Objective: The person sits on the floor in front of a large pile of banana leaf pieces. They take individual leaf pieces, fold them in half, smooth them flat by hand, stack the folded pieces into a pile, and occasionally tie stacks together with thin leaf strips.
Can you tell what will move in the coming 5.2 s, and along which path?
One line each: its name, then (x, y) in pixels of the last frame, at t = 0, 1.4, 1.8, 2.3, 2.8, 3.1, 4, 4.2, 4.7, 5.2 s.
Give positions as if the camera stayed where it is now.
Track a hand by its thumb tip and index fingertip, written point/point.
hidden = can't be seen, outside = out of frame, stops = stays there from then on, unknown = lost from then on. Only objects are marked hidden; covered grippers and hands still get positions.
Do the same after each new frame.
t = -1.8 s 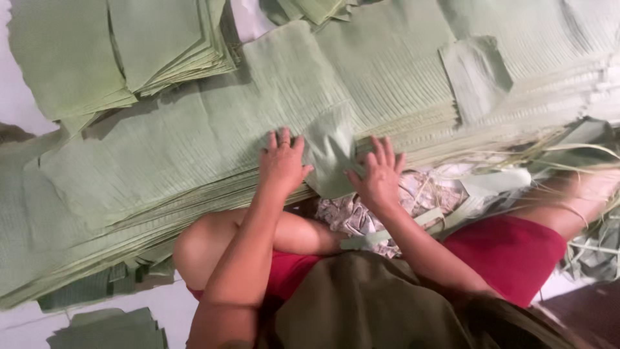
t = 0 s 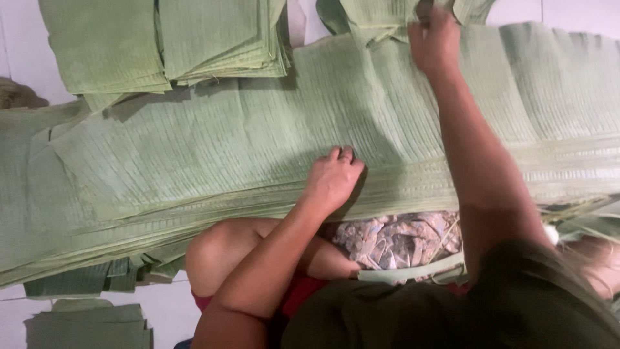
long banana leaf: (339, 116) (497, 120) (483, 100) (494, 118) (483, 121) (478, 119) (557, 159) (491, 136) (466, 122) (504, 129)
left hand: (353, 172)/(352, 166) (376, 159)/(386, 137) (382, 143)/(380, 128) (360, 133)/(357, 112) (374, 122)/(372, 98) (390, 148)/(400, 130) (392, 146)/(394, 124) (351, 95)/(350, 81) (398, 151)/(409, 133) (401, 152)/(405, 126)
right hand: (418, 19)/(419, 15) outside (428, 146)/(422, 152) (445, 190)/(440, 188) (377, 187)/(369, 192) (436, 170)/(426, 171) (512, 222)/(509, 228) (427, 204)/(418, 209) (435, 176)/(422, 179) (476, 201)/(467, 197)

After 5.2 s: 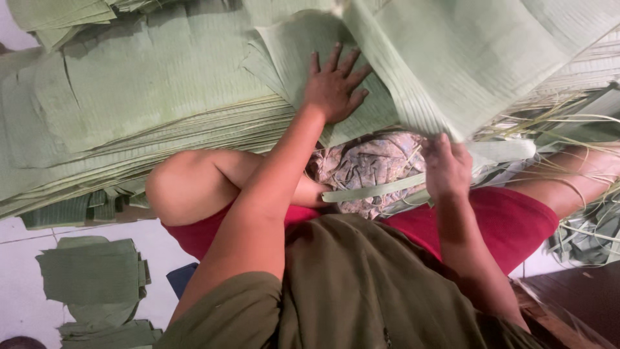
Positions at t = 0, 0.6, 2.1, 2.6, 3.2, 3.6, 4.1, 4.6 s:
long banana leaf: (475, 53) (507, 68) (468, 54) (510, 70) (418, 49) (433, 44) (526, 78) (440, 101)
left hand: (366, 91)/(370, 64) (362, 92)/(366, 64) (367, 89)/(371, 61) (362, 87)/(364, 57) (363, 88)/(375, 68) (363, 91)/(372, 71) (370, 91)/(371, 61) (316, 39)/(306, 14)
right hand: (444, 134)/(435, 131) (542, 140)/(527, 138) (444, 127)/(438, 123) (482, 156)/(481, 159) (364, 136)/(360, 139) (429, 100)/(423, 105) (550, 150)/(539, 149) (361, 141)/(353, 144)

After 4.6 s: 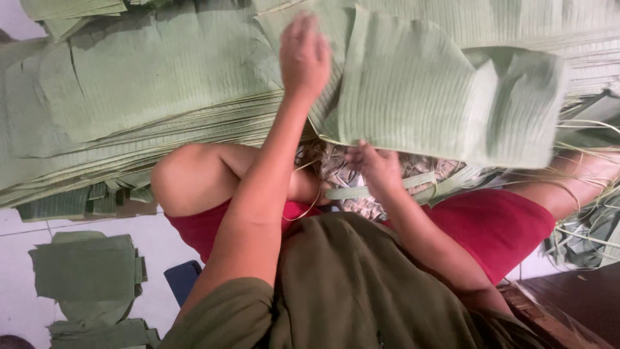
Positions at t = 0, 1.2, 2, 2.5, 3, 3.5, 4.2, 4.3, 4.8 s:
long banana leaf: (441, 102) (389, 66) (547, 76) (358, 72) (369, 67) (544, 106) (330, 55) (331, 53) outside
left hand: (322, 38)/(313, 14) (364, 96)/(373, 75) (355, 58)/(357, 43) (369, 86)/(372, 69) (364, 95)/(369, 74) (362, 92)/(366, 64) (319, 57)/(335, 61) (319, 60)/(331, 63) (360, 123)/(362, 94)
right hand: (363, 140)/(355, 143) (427, 100)/(421, 107) (490, 159)/(479, 169) (363, 131)/(360, 140) (395, 101)/(397, 104) (535, 172)/(534, 157) (446, 127)/(449, 131) (446, 114)/(458, 93) (425, 17)/(424, 12)

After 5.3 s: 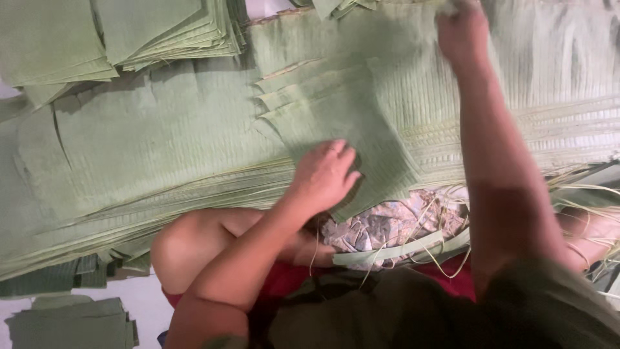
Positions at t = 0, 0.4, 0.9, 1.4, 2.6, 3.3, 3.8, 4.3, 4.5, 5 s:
long banana leaf with split end: (223, 116) (223, 116) (223, 116) (223, 116) (223, 116) (223, 116) (223, 116) (223, 116) (223, 116) (333, 90)
stack of rectangular leaf pieces: (339, 136) (339, 129) (364, 119) (422, 88) (78, 55) (56, 44) stops
pale tapered leaf piece: hidden hidden (285, 165) (285, 165) (285, 165) (285, 165) (345, 174) outside outside hidden
left hand: (354, 175)/(346, 157) (317, 158)/(298, 162) (327, 121)/(315, 122) (334, 141)/(333, 120) (97, 30)/(67, 17) (64, 72)/outside (302, 140)/(300, 126) (318, 145)/(320, 139) (319, 148)/(322, 141) (339, 151)/(339, 146)

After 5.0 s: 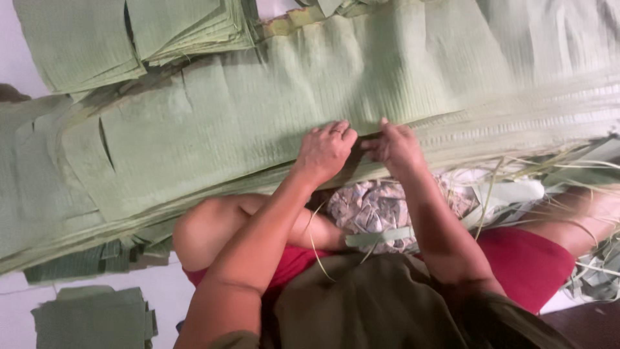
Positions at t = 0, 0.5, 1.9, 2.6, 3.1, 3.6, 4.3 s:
long banana leaf with split end: (339, 78) (468, 92) (454, 108) (453, 117) (465, 115) (519, 149) (500, 125)
left hand: (345, 141)/(346, 136) (351, 155)/(366, 131) (375, 132)/(378, 102) (373, 135)/(376, 109) (380, 152)/(392, 138) (384, 143)/(397, 109) (386, 145)/(386, 110)

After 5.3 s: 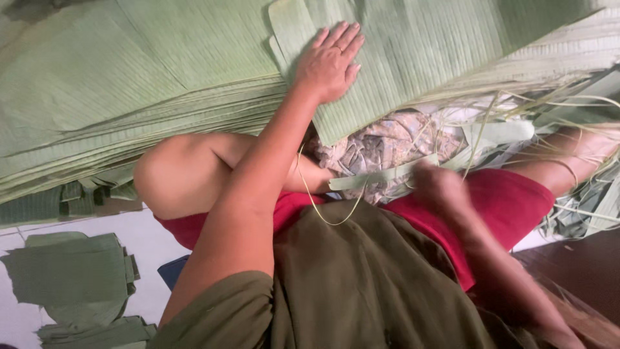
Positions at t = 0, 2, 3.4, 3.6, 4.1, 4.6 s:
long banana leaf with split end: (426, 48) (390, 47) (422, 48) (402, 40) (395, 55) (399, 39)
left hand: (356, 68)/(359, 36) (353, 59)/(354, 28) outside (359, 50)/(363, 15) (354, 62)/(358, 34) (370, 71)/(382, 52)
right hand: (412, 173)/(418, 183) (434, 165)/(438, 166) (371, 154)/(364, 165) (339, 152)/(333, 161) (466, 166)/(472, 166) (428, 76)/(418, 81)

